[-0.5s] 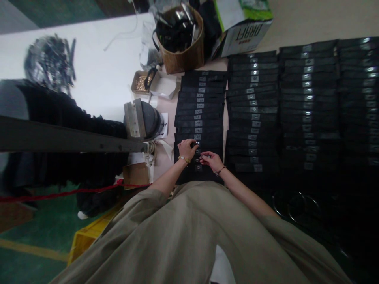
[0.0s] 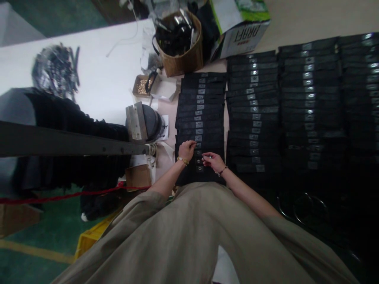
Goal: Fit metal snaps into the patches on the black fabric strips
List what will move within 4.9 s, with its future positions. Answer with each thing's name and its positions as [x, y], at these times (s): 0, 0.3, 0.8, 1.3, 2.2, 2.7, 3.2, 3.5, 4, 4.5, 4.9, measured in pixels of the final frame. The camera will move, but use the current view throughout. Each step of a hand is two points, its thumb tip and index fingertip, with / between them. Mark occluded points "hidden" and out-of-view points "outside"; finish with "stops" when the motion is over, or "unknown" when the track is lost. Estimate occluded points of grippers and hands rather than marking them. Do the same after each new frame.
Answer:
handful of metal snaps: [206, 159] [207, 159] [207, 159] [206, 159] [207, 158] [209, 159] [210, 160] [210, 156] [209, 139] [211, 139] [212, 138]
silver metal snap: hidden hidden hidden hidden hidden hidden hidden hidden hidden [206, 134] [200, 123]
left hand: [195, 145]/[197, 144] [195, 147]/[199, 146] [193, 148]/[199, 147] [197, 146]/[198, 145] [199, 139]/[198, 138] [199, 139]/[198, 136] [204, 156]/[207, 153] [201, 140]/[202, 138] [199, 132]/[200, 130] [204, 136]/[205, 133] [201, 125]/[200, 124]
right hand: [202, 157]/[203, 155] [202, 157]/[203, 156] [202, 157]/[203, 155] [201, 157]/[202, 156] [202, 154]/[203, 154] [204, 156]/[204, 153] [203, 155]/[204, 153] [206, 151]/[206, 149] [205, 135]/[204, 136] stops

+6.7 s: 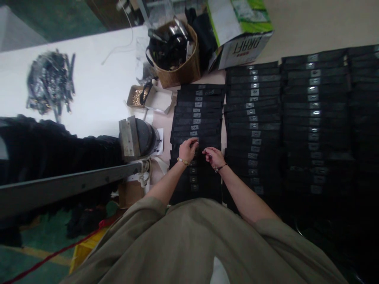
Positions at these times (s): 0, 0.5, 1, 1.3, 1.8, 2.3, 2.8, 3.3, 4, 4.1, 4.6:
left hand: [197, 143]/[198, 140] [194, 140]/[195, 137] [199, 144]/[200, 141] [194, 134]/[194, 131] [195, 134]/[193, 132] [200, 140]/[201, 138] [201, 151]/[205, 150] [196, 128]/[195, 127] [197, 128]/[194, 128] [197, 128]/[194, 127] [194, 127]/[195, 127]

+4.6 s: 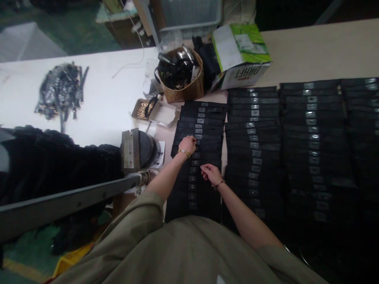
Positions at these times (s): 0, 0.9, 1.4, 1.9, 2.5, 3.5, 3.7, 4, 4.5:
handful of metal snaps: [206, 172] [211, 169] [210, 138] stops
left hand: [195, 142]/[196, 142] [204, 158]/[206, 155] [198, 137]/[198, 135] [198, 137]/[199, 133] [199, 133]/[200, 130] [204, 136]/[206, 134] [206, 135]/[207, 134] [199, 127]/[200, 125] [199, 128]/[201, 123]
right hand: [200, 166]/[201, 168] [204, 159]/[205, 161] [206, 134]/[204, 132] [204, 133]/[204, 135] [205, 132]/[203, 133] [202, 134]/[204, 139] [203, 132]/[205, 138] [204, 134]/[202, 134] [204, 134]/[203, 135]

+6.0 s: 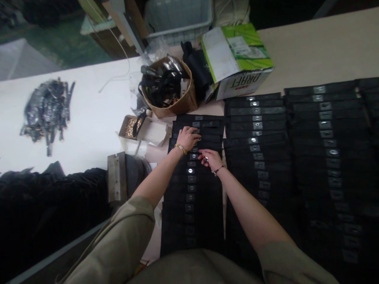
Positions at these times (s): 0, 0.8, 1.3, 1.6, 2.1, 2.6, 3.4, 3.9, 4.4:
handful of metal snaps: [206, 159] [204, 156] [207, 159] [209, 158] [208, 154] [207, 158] [210, 158] [214, 155] hidden
silver metal snap: hidden hidden hidden [203, 148] [196, 131] stops
left hand: [199, 139]/[201, 138] [194, 136]/[196, 137] [201, 150]/[203, 147] [201, 145]/[202, 143] [195, 132]/[195, 131] [199, 140]/[202, 136] [205, 150]/[206, 150] [202, 151]/[204, 149] [207, 150]/[212, 150]
right hand: [200, 152]/[199, 152] [200, 152]/[201, 151] [200, 150]/[202, 153] [203, 149]/[202, 150] [203, 152]/[203, 149] [202, 149]/[201, 151] [204, 147]/[206, 151] [215, 146]/[213, 145] [205, 154]/[205, 154]

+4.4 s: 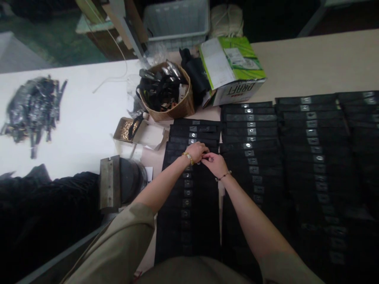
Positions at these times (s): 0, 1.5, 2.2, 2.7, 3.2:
silver metal snap: [201, 160] [202, 150] [197, 123] [197, 123] hidden
left hand: [204, 154]/[208, 154] [202, 154]/[206, 151] [198, 125]/[196, 120] [198, 125]/[196, 120] [204, 175]/[203, 169]
right hand: [202, 158]/[202, 158] [200, 150]/[203, 153] [200, 150]/[201, 151] [200, 150]/[202, 152] [216, 145]/[212, 148]

